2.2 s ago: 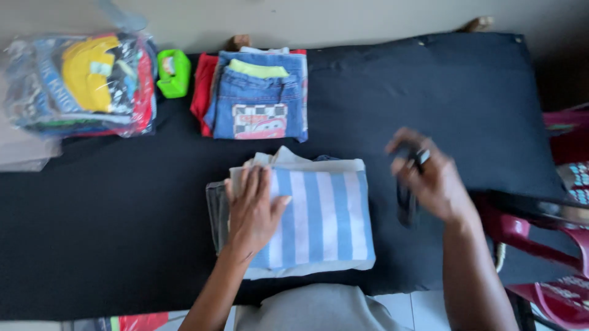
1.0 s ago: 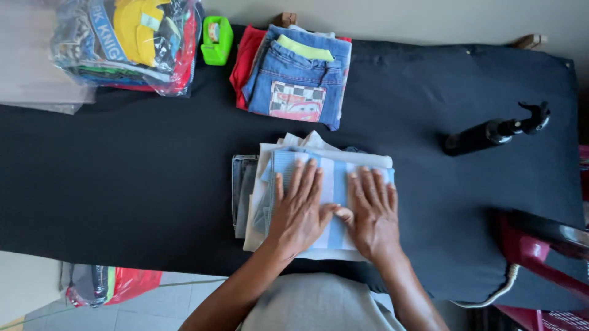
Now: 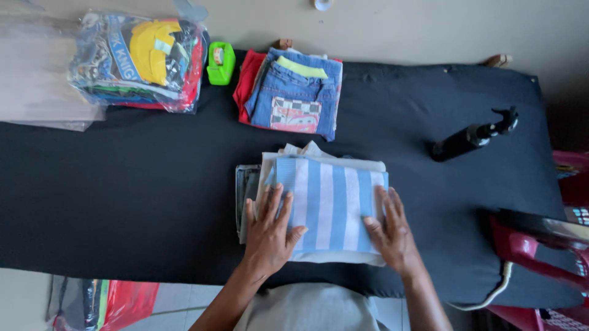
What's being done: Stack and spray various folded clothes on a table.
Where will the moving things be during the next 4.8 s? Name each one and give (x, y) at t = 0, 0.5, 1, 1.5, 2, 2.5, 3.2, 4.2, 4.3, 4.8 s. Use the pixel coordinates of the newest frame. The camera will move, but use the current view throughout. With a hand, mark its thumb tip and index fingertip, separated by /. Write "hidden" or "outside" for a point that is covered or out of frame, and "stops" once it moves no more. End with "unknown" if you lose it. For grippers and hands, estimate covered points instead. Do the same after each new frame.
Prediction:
denim shorts with cartoon car pockets: (296, 97) (296, 97) (297, 83) (291, 68) (318, 177) (358, 210) (331, 209) (351, 199) (355, 198) (349, 200)
left hand: (304, 227)/(288, 195) (256, 129)/(249, 122) (254, 116)/(255, 107) (260, 81)/(292, 70) (257, 133)/(311, 135) (317, 193)/(333, 174) (327, 193)/(341, 151) (350, 179)/(358, 137) (348, 177)/(353, 136) (357, 193)/(355, 161)
right hand: (366, 217)/(381, 187) (323, 146)/(322, 124) (289, 115)/(287, 102) (302, 96)/(297, 79) (354, 212)/(349, 198) (401, 219)/(403, 194) (377, 240)/(371, 211) (392, 230)/(408, 251) (394, 227)/(414, 227) (350, 205)/(373, 169)

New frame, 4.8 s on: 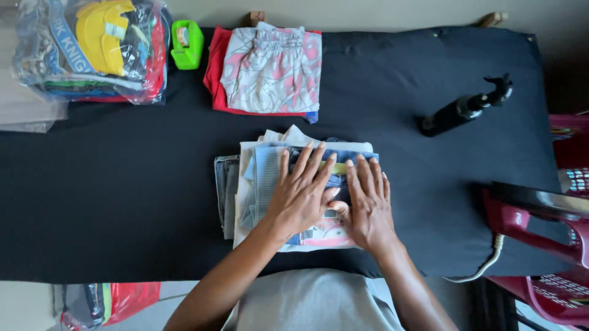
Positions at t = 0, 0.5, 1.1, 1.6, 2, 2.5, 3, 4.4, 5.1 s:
denim shorts with cartoon car pockets: (327, 196) (327, 196) (321, 198) (307, 188) (303, 218) (313, 199) (316, 196) (304, 203) (308, 206)
left hand: (335, 190)/(331, 156) (294, 171)/(281, 139) (272, 196)/(267, 179) (250, 220)/(258, 227) (315, 197)/(337, 183) (201, 147)/(266, 137) (243, 186)/(226, 153) (231, 193)/(202, 162) (303, 192)/(284, 156)
right hand: (329, 203)/(351, 163) (352, 204)/(385, 161) (327, 194)/(326, 153) (352, 193)/(339, 153) (344, 235)/(324, 192) (389, 191)/(383, 178) (419, 186)/(418, 172) (388, 188)/(406, 158) (337, 196)/(344, 167)

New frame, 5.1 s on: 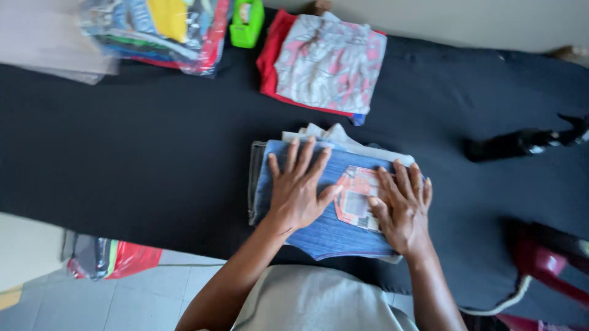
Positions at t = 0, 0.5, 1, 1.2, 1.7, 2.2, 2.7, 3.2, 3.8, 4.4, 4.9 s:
black spray bottle: (515, 144) (515, 144) (519, 143) (520, 162) (395, 262) (402, 257) (396, 305) (351, 305) (342, 252) (351, 299) (363, 315)
left hand: (338, 189)/(326, 148) (321, 183)/(300, 147) (271, 176)/(257, 157) (261, 175)/(249, 154) (334, 187)/(333, 161) (337, 182)/(337, 155) (338, 185)/(339, 155) (333, 189)/(337, 156) (298, 175)/(290, 141) (290, 189)/(282, 155) (274, 234)/(260, 180)
right hand: (373, 199)/(384, 170) (502, 178)/(560, 167) (538, 125)/(580, 109) (539, 145)/(579, 121) (391, 219)/(380, 210) (412, 205)/(402, 203) (394, 264)/(394, 239) (334, 269)/(336, 241) (324, 204)/(327, 201) (322, 266)/(323, 238) (343, 283)/(339, 255)

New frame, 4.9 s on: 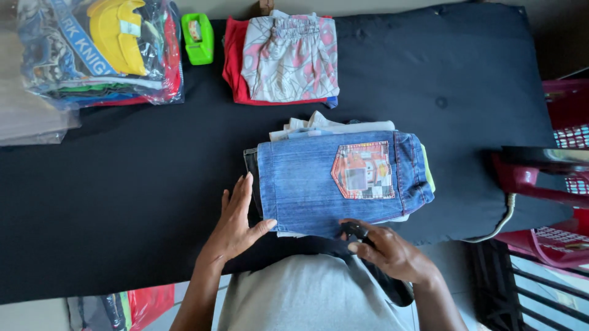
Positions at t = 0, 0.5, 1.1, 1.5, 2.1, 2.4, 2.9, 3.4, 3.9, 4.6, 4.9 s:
black spray bottle: (379, 267) (480, 159) (475, 95) stops
denim shorts with cartoon car pockets: (342, 183) (342, 183) (342, 183) (342, 183) (362, 177) (339, 173) (287, 103) (338, 174) (334, 182) (333, 173) (336, 176)
left hand: (275, 222)/(246, 175) (248, 184)/(224, 154) (262, 148)/(254, 133) (268, 152)/(255, 130) (395, 187)/(390, 110) (355, 153)/(343, 76) (263, 113)/outside (254, 186)/(248, 159) (264, 175)/(256, 166) (254, 156)/(237, 146) (321, 163)/(317, 137)
right hand: (353, 245)/(342, 222) (484, 130)/(493, 113) (497, 80)/(527, 62) (454, 149)/(452, 142) (402, 149)/(408, 130) (364, 135)/(360, 103) (361, 149)/(311, 127) (399, 166)/(397, 141) (408, 152)/(403, 150) (401, 149)/(405, 144) (352, 158)/(355, 124)

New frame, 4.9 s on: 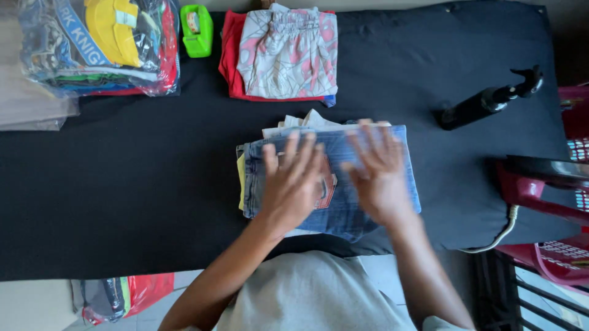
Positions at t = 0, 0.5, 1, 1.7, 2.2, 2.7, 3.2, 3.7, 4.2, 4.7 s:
black spray bottle: (482, 104) (482, 104) (482, 104) (493, 161) (333, 231) (389, 267) (351, 296) (374, 242) (450, 185) (481, 119)
left hand: (316, 170)/(313, 145) (319, 179)/(298, 139) (246, 160)/(232, 142) (255, 152)/(254, 158) (258, 142)/(253, 146) (259, 141)/(256, 142) (261, 137)/(255, 133) (262, 137)/(255, 126) (293, 156)/(283, 126) (354, 215)/(351, 167)
right hand: (348, 167)/(352, 133) (367, 156)/(380, 133) (484, 134)/(559, 132) (524, 134)/(536, 113) (322, 189)/(313, 189) (389, 220)/(386, 199) (329, 262)/(328, 232) (361, 197)/(357, 175) (455, 153)/(461, 129) (497, 120)/(547, 104)

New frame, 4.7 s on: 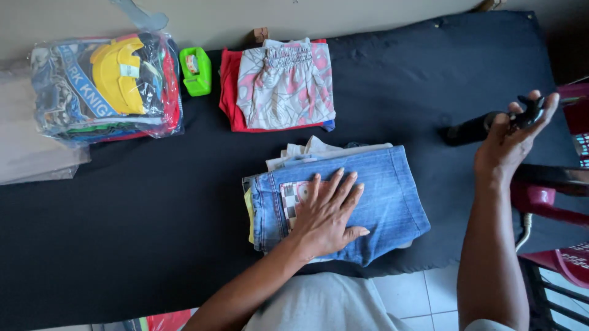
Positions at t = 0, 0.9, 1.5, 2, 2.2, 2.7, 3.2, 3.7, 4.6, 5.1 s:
white and pink patterned shorts: (285, 85) (285, 85) (285, 85) (285, 85) (283, 83) (275, 81) (321, 122) (325, 195) (313, 206) (308, 210)
left hand: (367, 233)/(359, 185) (307, 209)/(284, 175) (251, 145)/(238, 129) (254, 130)/(240, 116) (258, 120)/(248, 118) (247, 104)/(257, 97) (239, 111)/(259, 108) (280, 230)/(283, 230) (279, 228)/(268, 182) (277, 235)/(259, 190)
right hand: (499, 126)/(547, 108) (362, 190)/(369, 164) (306, 99)/(309, 65) (296, 80)/(302, 41) (288, 126)/(280, 95) (298, 112)/(282, 93) (364, 109)/(356, 88) (376, 236)/(357, 217) (379, 235)/(356, 212) (365, 227)/(358, 202)

